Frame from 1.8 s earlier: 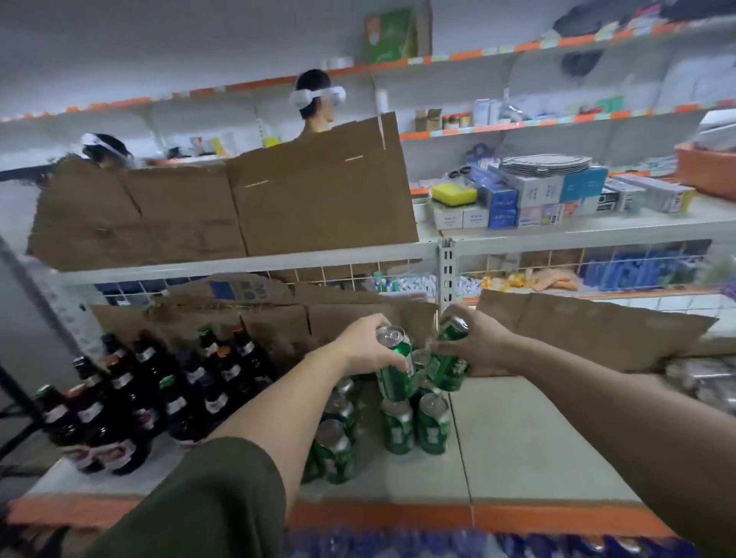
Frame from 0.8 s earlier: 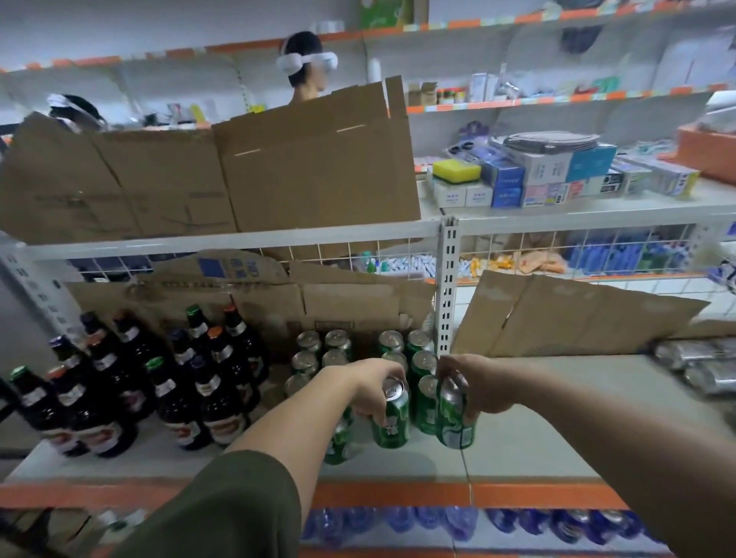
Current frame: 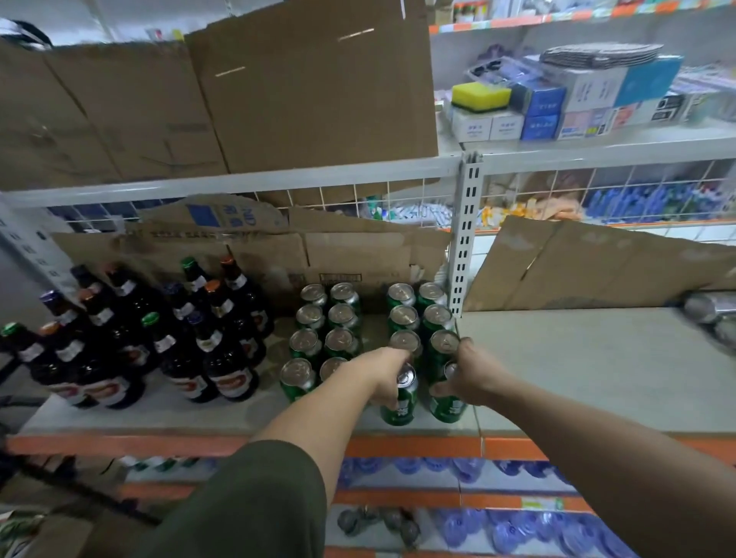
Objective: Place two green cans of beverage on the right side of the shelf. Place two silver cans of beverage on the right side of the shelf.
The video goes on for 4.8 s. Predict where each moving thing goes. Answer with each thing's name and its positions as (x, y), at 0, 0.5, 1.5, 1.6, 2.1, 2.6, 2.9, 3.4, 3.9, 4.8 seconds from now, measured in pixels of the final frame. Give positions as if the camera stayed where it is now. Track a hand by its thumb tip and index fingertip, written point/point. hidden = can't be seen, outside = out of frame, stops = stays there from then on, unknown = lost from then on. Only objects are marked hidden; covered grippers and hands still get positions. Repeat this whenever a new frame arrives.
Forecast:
left hand: (397, 410)/(404, 359) (404, 406)/(415, 358) (399, 408)/(419, 363) (399, 408)/(419, 363) (404, 405)/(419, 364) (404, 406)/(419, 363) (403, 405)/(419, 361) (438, 345)/(437, 306) outside outside
right hand: (430, 388)/(453, 355) (437, 382)/(457, 351) (428, 394)/(448, 350) (428, 394)/(447, 352) (429, 392)/(447, 350) (429, 394)/(447, 355) (428, 393)/(451, 351) (465, 348)/(500, 322) outside outside

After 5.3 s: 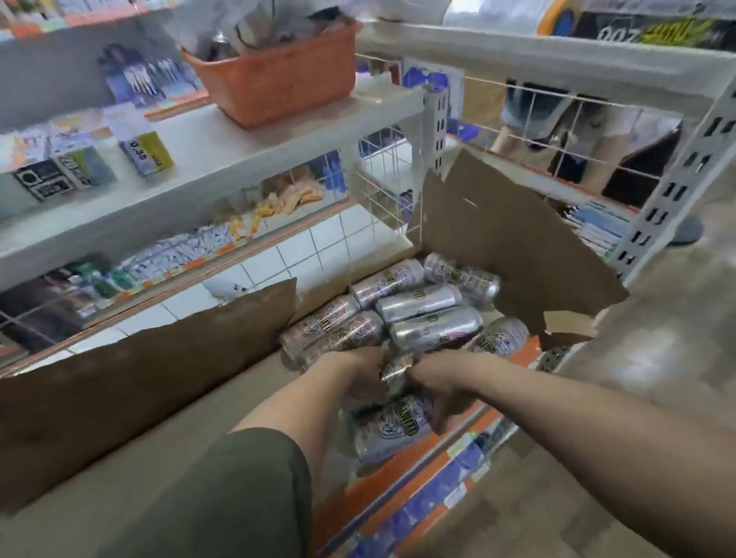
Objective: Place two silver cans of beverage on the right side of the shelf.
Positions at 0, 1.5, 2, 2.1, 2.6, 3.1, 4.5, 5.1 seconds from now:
silver beverage can: (394, 375) outside (60, 508) (61, 509) (44, 520) outside outside outside
silver beverage can: (394, 428) (12, 543) (120, 495) (121, 496) (113, 495) (66, 472) (47, 491) (30, 481)
left hand: (388, 399)/(387, 361) outside (50, 542)/(27, 492) (51, 541)/(31, 494) (36, 525)/(14, 494) outside outside outside
right hand: (435, 432)/(401, 391) (46, 514)/(61, 486) (159, 514)/(163, 449) (166, 520)/(164, 465) (103, 531)/(125, 463) (56, 498)/(59, 432) (17, 502)/(35, 464) outside/(4, 448)

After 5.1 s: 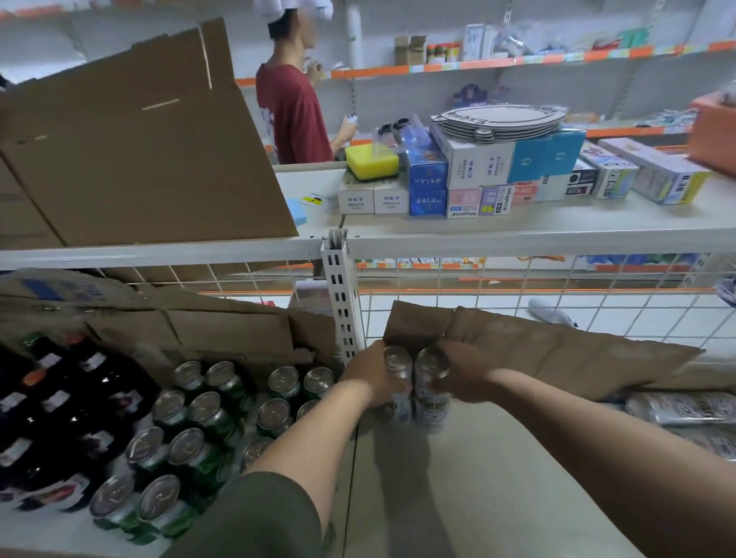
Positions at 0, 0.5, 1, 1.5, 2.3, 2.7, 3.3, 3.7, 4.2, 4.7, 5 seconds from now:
silver beverage can: (707, 443) (707, 443) (707, 443) (707, 443) (707, 443) outside outside (685, 422) (568, 379) (468, 350) (432, 385)
silver beverage can: outside outside outside outside outside outside outside outside (633, 446) (539, 432) (505, 435)
left hand: (412, 385)/(393, 356) (418, 381)/(387, 350) (402, 391)/(385, 361) (400, 390)/(383, 351) (703, 410)/(695, 374) outside outside/(717, 468) (700, 455)/(693, 442) (620, 420)/(566, 393) (495, 375)/(463, 348) (478, 391)/(433, 357)
right hand: (428, 384)/(430, 356) (434, 383)/(439, 349) (432, 384)/(438, 349) (431, 392)/(452, 330) outside outside outside outside (707, 483)/(689, 450) (555, 417)/(566, 400) (519, 427)/(520, 394)

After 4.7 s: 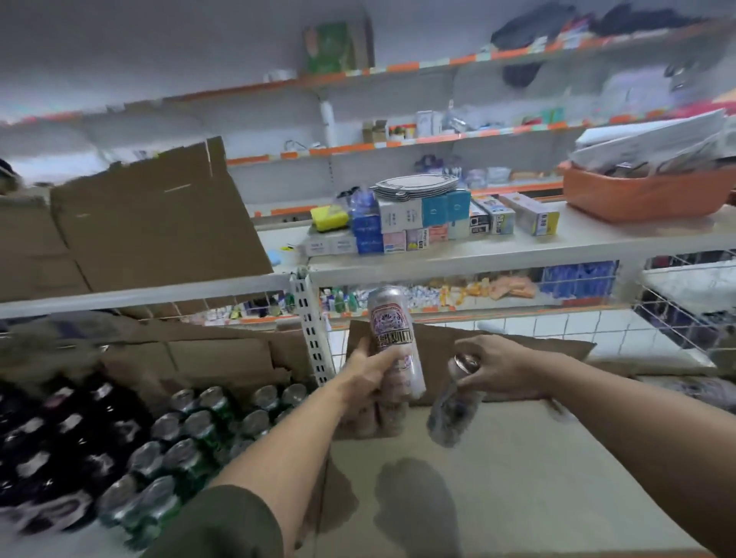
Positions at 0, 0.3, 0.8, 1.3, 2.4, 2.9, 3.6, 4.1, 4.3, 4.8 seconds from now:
silver beverage can: (397, 343) (366, 367) (376, 382) (368, 400) (353, 420) (352, 412) (349, 414) (345, 406) stops
silver beverage can: (454, 402) (417, 403) (432, 402) (435, 401) (376, 418) (377, 405) (370, 407) (379, 404) stops
left hand: (411, 354)/(395, 343) (391, 359)/(371, 350) (400, 383)/(374, 359) (395, 410)/(354, 375) (369, 434)/(355, 406) (370, 428)/(354, 402) (369, 434)/(355, 399) (418, 344)/(412, 340) (511, 368)/(509, 354) (730, 446)/(711, 421)
right hand: (457, 383)/(465, 371) (427, 387)/(432, 369) (435, 385)/(432, 367) (423, 398)/(429, 379) (386, 431)/(390, 404) (385, 414)/(396, 393) (390, 432)/(392, 386) (504, 401)/(507, 373) (628, 435)/(635, 405) outside

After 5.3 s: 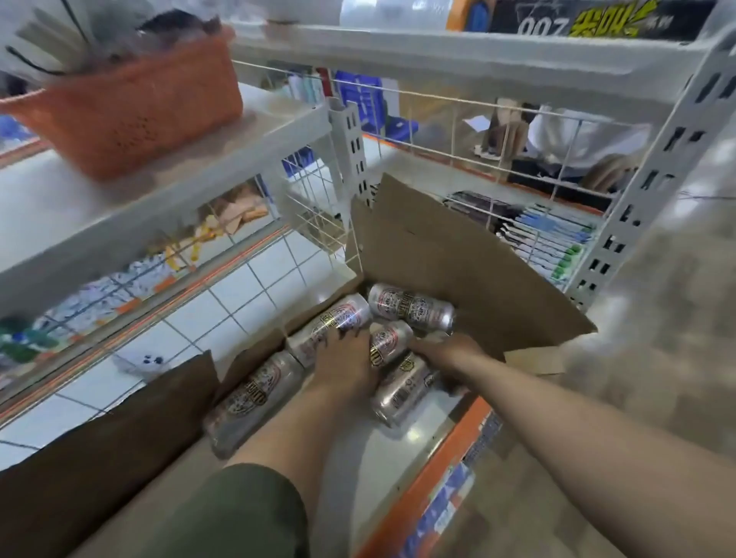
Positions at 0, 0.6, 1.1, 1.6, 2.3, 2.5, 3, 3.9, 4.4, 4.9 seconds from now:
silver beverage can: (385, 344) (240, 380) outside outside outside outside outside outside outside outside
silver beverage can: (409, 382) (313, 408) outside outside outside outside outside outside stops
left hand: (385, 370)/(371, 322) (270, 411)/(238, 380) outside outside outside outside outside outside outside outside
right hand: (403, 339)/(428, 364) (273, 409)/(311, 338) outside outside outside outside outside outside outside outside

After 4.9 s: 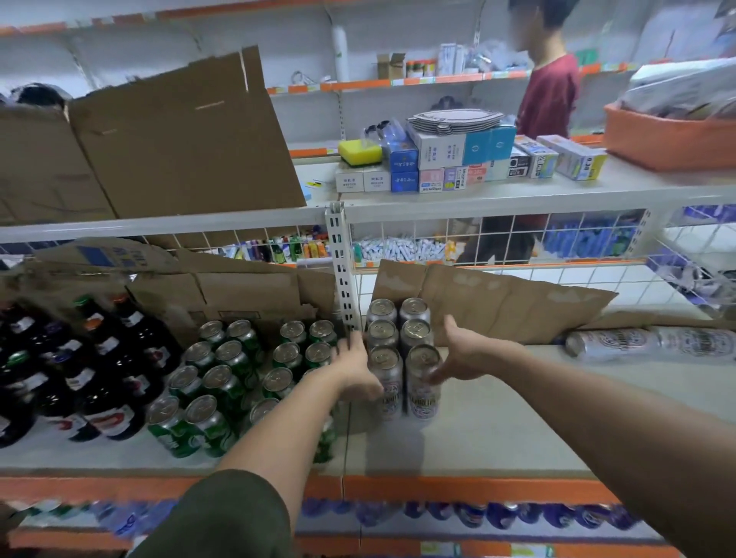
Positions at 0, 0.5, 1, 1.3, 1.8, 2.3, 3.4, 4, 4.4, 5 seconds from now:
silver beverage can: (609, 344) (609, 344) (609, 344) (617, 347) (604, 357) (606, 374) (581, 376) (582, 377) (573, 351) (567, 352)
silver beverage can: (692, 343) (692, 343) (692, 343) (677, 343) (671, 349) (673, 365) (681, 374) (682, 374) (654, 349) (641, 343)
left hand: (375, 392)/(354, 331) (524, 336)/(493, 283) (657, 335)/(638, 305) (676, 334)/(641, 321) (646, 339)/(619, 336) (639, 371)/(626, 352) (623, 376)/(601, 360) (641, 355)/(621, 310) (619, 338)/(609, 309) (624, 330)/(592, 320)
right hand: (423, 380)/(450, 326) (594, 341)/(616, 337) (727, 343)/outside (715, 341)/(716, 328) (686, 337)/(685, 320) (697, 352)/(696, 332) (691, 362)/(703, 352) outside/(703, 352) (696, 340)/(663, 314) (665, 341)/(653, 311)

